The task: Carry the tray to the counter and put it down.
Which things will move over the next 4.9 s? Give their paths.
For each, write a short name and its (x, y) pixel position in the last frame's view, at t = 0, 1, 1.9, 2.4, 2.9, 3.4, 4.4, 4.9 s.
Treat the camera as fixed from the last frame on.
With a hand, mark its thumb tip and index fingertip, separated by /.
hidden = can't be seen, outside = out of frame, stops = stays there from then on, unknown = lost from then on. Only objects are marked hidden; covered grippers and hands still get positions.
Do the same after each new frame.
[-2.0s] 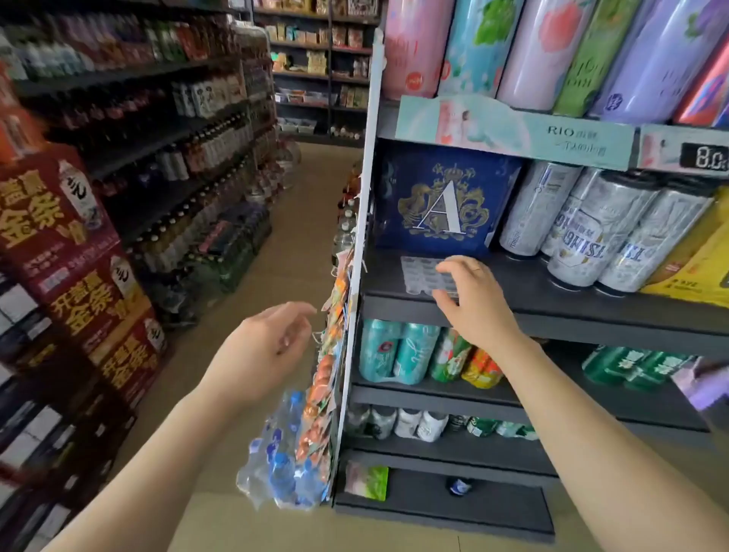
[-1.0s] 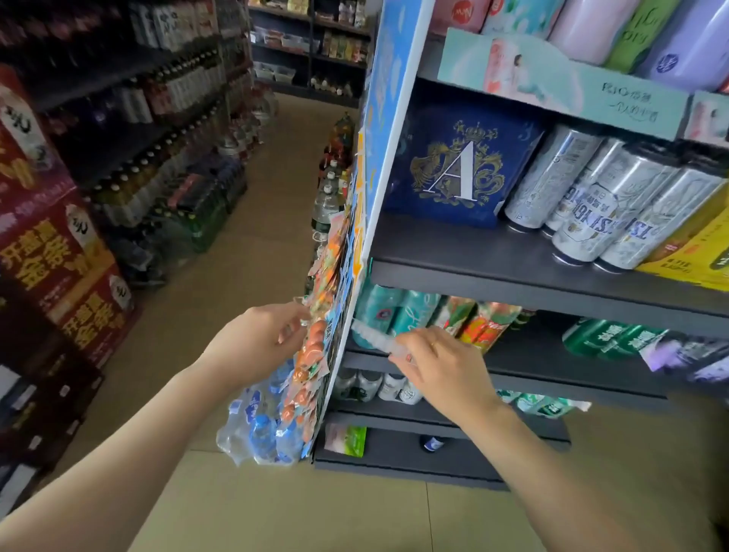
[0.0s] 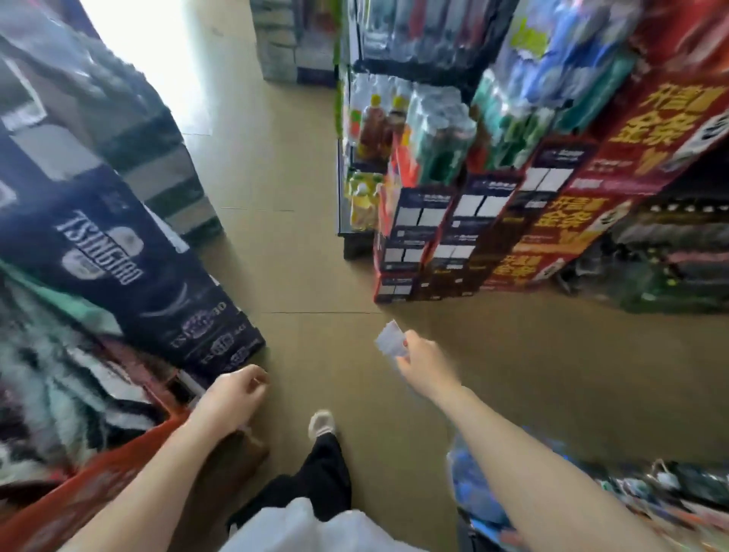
transparent plastic tray: (393, 341) (272, 62) outside outside outside outside outside outside
left hand: (264, 383)/(268, 379) (208, 94)/(209, 98) outside outside outside outside outside outside
right hand: (404, 353)/(404, 350) (271, 54)/(274, 56) outside outside outside outside outside outside

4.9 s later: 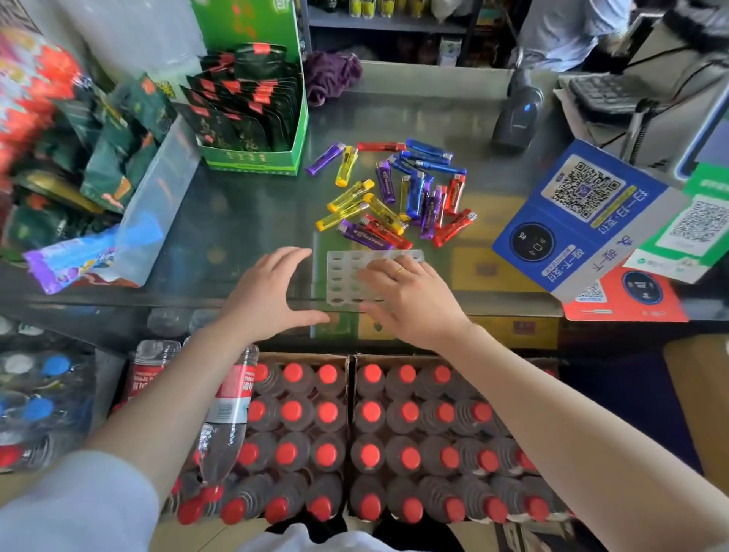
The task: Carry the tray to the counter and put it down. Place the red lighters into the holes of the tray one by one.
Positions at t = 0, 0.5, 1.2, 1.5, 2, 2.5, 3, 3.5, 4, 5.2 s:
transparent plastic tray: (371, 278) (376, 283) (376, 283) (376, 283) (372, 286) (391, 280) (391, 280) (391, 280) (372, 283) (373, 285)
red lighter: (385, 232) (380, 230) (384, 220) (347, 235) (337, 244) (344, 240) stops
red lighter: (454, 228) (454, 228) (454, 228) (454, 228) (454, 228) (440, 233) (462, 227) (450, 233) (367, 251) (348, 250)
left hand: (331, 316)/(309, 249) (350, 309)/(333, 244) (355, 310)/(338, 245) (347, 314)/(336, 251) (343, 314)/(331, 256) (356, 313)/(341, 253) (362, 309)/(344, 249) (360, 306)/(343, 246) (356, 306)/(347, 247) (347, 304)/(338, 249)
right hand: (364, 299)/(364, 272) (392, 227)/(393, 228) (381, 229)/(382, 224) (346, 245)/(345, 237) (333, 258)/(337, 248) (450, 236)/(443, 217) (455, 251)/(459, 245) (452, 250)/(457, 232) (362, 256)/(361, 247) (346, 258)/(347, 254)

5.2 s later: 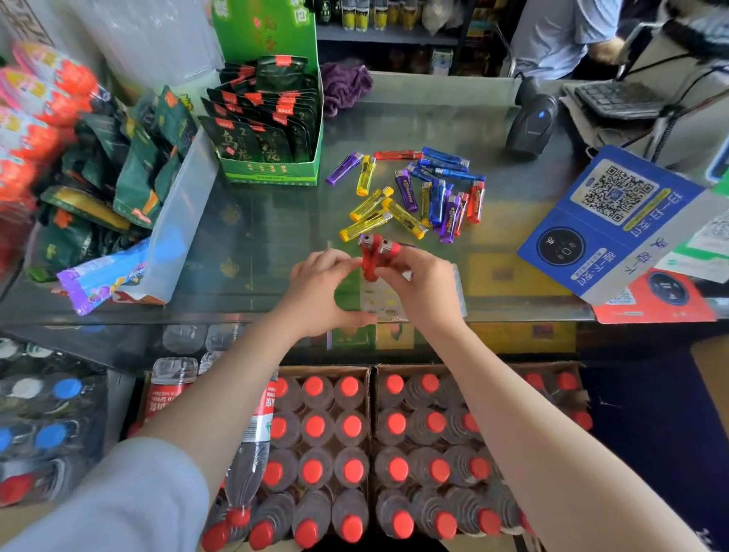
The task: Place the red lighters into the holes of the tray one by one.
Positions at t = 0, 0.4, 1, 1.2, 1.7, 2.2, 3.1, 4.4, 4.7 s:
transparent plastic tray: (401, 294) (401, 293) (402, 292) (419, 285) (419, 285) (413, 280) (364, 289) (384, 282) (392, 278)
red lighter: (379, 259) (373, 261) (338, 248) stops
red lighter: (475, 201) (475, 201) (475, 201) (475, 201) (472, 198) (461, 245) (390, 253) (339, 260) (339, 260)
left hand: (379, 314)/(364, 258) (377, 312)/(365, 258) (380, 313)/(363, 256) (386, 313)/(366, 253) (386, 311)/(369, 255) (387, 310)/(361, 260) (348, 317)/(333, 259) (348, 311)/(331, 261) (358, 304)/(334, 254)
right hand: (378, 268)/(378, 263) (370, 266)/(385, 260) (395, 263)/(404, 259) (479, 229)/(469, 225) (478, 209)/(480, 203) (480, 252)/(468, 266) (389, 244)/(372, 256) (448, 239)/(440, 237) (464, 218)/(466, 210)

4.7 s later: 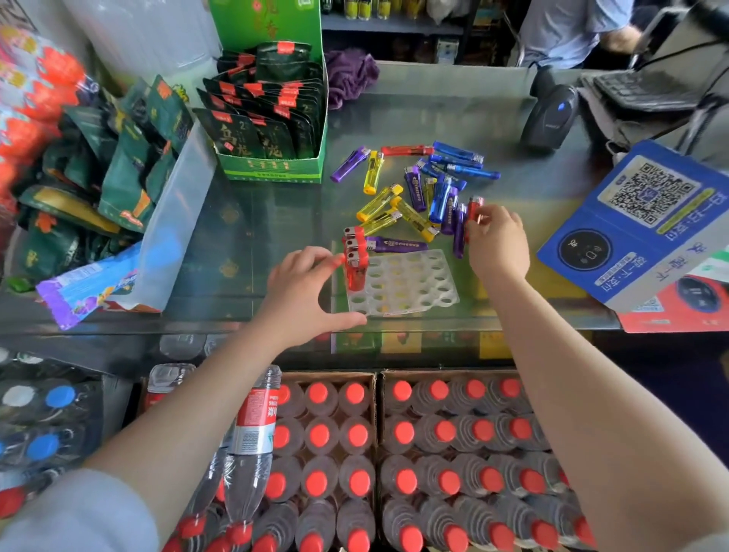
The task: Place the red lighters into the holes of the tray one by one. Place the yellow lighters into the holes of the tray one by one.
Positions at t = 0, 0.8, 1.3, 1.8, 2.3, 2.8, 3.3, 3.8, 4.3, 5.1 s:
transparent plastic tray: (402, 283) (386, 282) (396, 280) (396, 280) (398, 279) (393, 283) (379, 290) (370, 270) (378, 262) (370, 261)
red lighter: (474, 213) (399, 252) (364, 273) (354, 275) (352, 279) (330, 259) stops
red lighter: (407, 150) (407, 150) (407, 150) (407, 150) (407, 150) (407, 150) (407, 150) (407, 150) (396, 149) (390, 246)
left hand: (366, 312)/(341, 257) (366, 305)/(341, 252) (362, 307)/(343, 252) (362, 307)/(342, 252) (361, 308)/(342, 253) (354, 312)/(337, 255) (345, 321)/(332, 262) (333, 300)/(322, 246) (339, 285)/(327, 232) (340, 283)/(328, 231)
right hand: (478, 218)/(480, 210) (384, 270)/(385, 258) (354, 286)/(360, 281) (349, 280)/(365, 272) (349, 291)/(359, 283) (467, 255)/(462, 248) (394, 241)/(381, 229) (392, 200)/(393, 197) (410, 155)/(396, 152) (388, 232)/(380, 226)

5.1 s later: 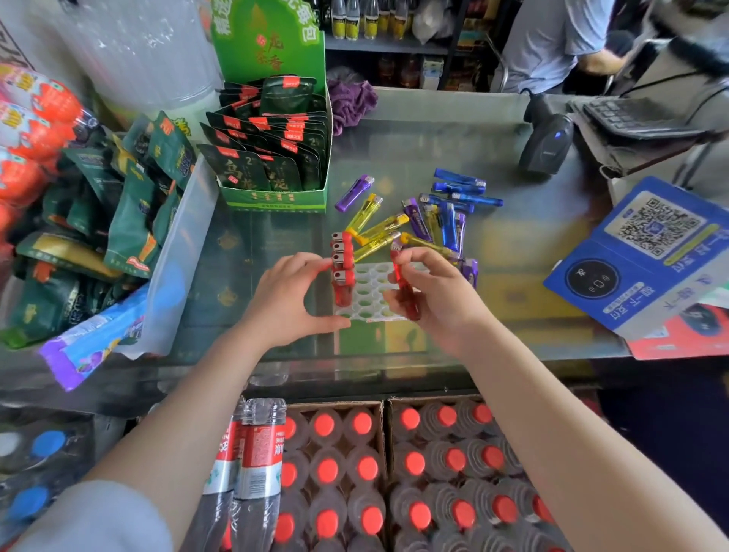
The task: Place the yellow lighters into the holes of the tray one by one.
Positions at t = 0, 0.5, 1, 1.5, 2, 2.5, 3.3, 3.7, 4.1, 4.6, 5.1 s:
red lighter: (403, 281) (398, 274) (395, 280) (374, 298) (364, 297) (357, 301) (345, 307) stops
yellow lighter: (431, 247) (431, 247) (431, 247) (431, 247) (431, 247) (431, 247) (416, 243) (405, 246) (383, 273) (374, 286) (380, 272)
right hand: (401, 267)/(395, 263) (372, 287)/(371, 282) (374, 297)/(371, 283) (351, 311)/(364, 310) (345, 304)/(355, 294) (333, 318)/(351, 297) (433, 240)/(426, 237) (405, 243)/(390, 245) (393, 261)/(374, 248) (397, 276)/(376, 259) (388, 274)/(378, 256)

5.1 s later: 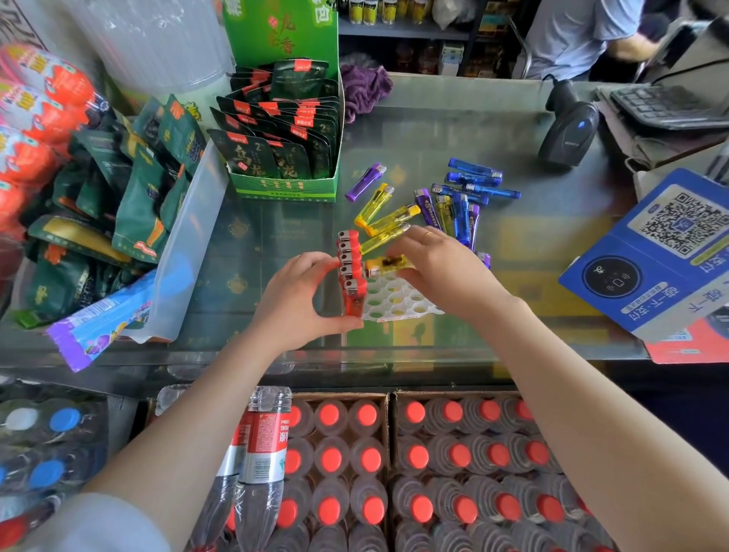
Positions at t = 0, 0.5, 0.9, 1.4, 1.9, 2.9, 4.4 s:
yellow lighter: (387, 264) (377, 243) (366, 245) (347, 246) stops
yellow lighter: (385, 238) (382, 239) (380, 239) (377, 240) (392, 223) (391, 265) (369, 252)
left hand: (367, 319)/(345, 264) (361, 321)/(345, 265) (361, 319)/(347, 265) (346, 326)/(337, 272) (346, 326)/(335, 270) (355, 318)/(338, 265) (354, 316)/(340, 265)
right hand: (396, 266)/(387, 247) (367, 257)/(379, 249) (361, 265)/(376, 250) (401, 240)/(375, 223) (395, 228)/(392, 219) (382, 262)/(396, 279) (357, 267)/(379, 264)

